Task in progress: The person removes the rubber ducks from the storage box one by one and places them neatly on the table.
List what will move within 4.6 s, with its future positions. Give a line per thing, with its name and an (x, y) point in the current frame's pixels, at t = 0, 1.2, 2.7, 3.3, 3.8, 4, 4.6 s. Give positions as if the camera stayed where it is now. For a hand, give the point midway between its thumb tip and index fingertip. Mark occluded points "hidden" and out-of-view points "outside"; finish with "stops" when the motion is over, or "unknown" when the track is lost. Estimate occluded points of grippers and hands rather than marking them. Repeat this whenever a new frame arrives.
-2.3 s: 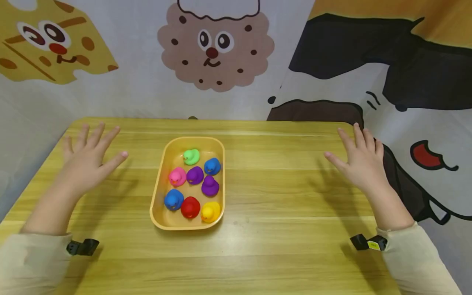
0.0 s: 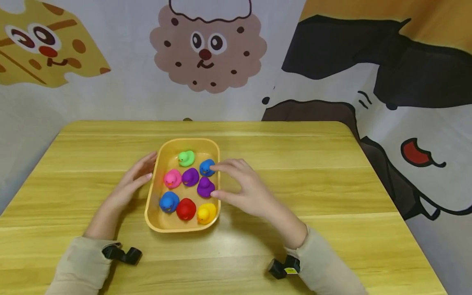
red rubber duck: (186, 210) (186, 210) (186, 206) (188, 196) (200, 180) (206, 173) (223, 160)
right hand: (211, 182) (187, 207) (183, 210) (186, 198) (199, 181) (207, 174) (223, 160)

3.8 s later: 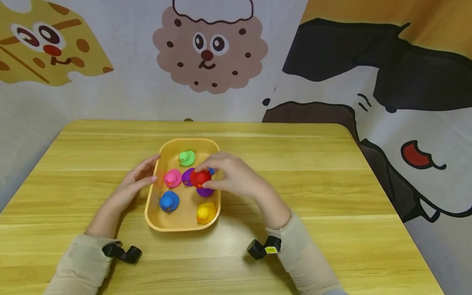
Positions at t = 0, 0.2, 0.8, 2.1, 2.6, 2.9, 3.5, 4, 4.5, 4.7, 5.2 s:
red rubber duck: (201, 179) (207, 172) (224, 159) (238, 157) (238, 161) stops
right hand: (199, 180) (207, 173) (223, 160) (239, 156) (238, 159) (238, 161) (239, 161) (236, 156) (219, 160) (209, 165) (188, 183)

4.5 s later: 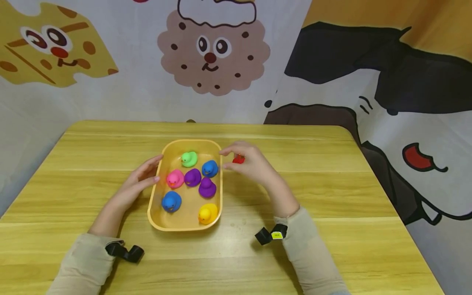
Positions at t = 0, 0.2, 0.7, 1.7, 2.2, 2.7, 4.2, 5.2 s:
blue rubber duck: (172, 202) (172, 202) (172, 202) (172, 202) (171, 202) (171, 202) (183, 189) (212, 172)
right hand: (222, 161) (212, 165) (191, 183) (169, 202) (169, 204) (168, 204) (182, 190) (212, 173)

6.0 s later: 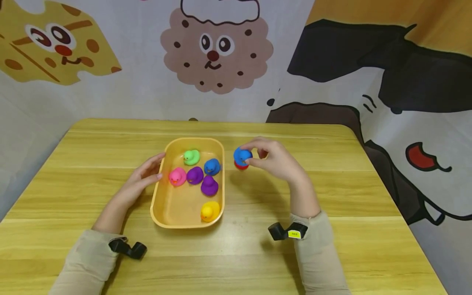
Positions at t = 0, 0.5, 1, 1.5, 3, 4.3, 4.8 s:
blue rubber duck: (243, 157) (253, 155) (259, 156) (260, 160) stops
right hand: (244, 156) (255, 154) (261, 155) (263, 158) (260, 160) (218, 159) (197, 171)

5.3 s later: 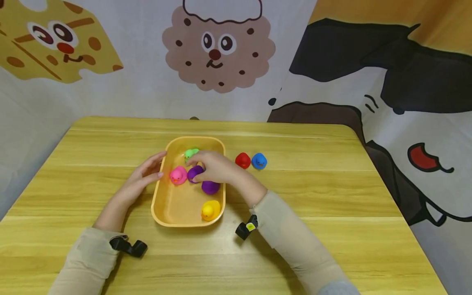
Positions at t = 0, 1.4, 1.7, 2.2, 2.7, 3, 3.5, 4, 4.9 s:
purple rubber duck: (195, 174) (195, 173) (193, 171) (196, 168) (205, 169) (215, 167) (235, 164) (249, 157) (271, 154)
right hand: (189, 174) (190, 175) (189, 172) (192, 170) (204, 172) (214, 170) (234, 165) (250, 159) (274, 155)

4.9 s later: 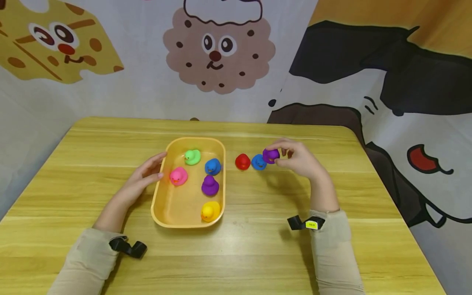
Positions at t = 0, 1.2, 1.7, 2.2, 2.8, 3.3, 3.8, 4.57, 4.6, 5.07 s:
purple rubber duck: (271, 155) (278, 160) (277, 163) stops
right hand: (274, 156) (281, 161) (280, 163) (279, 164) (278, 158) (262, 158) (243, 170) (219, 192) (218, 193) (211, 204)

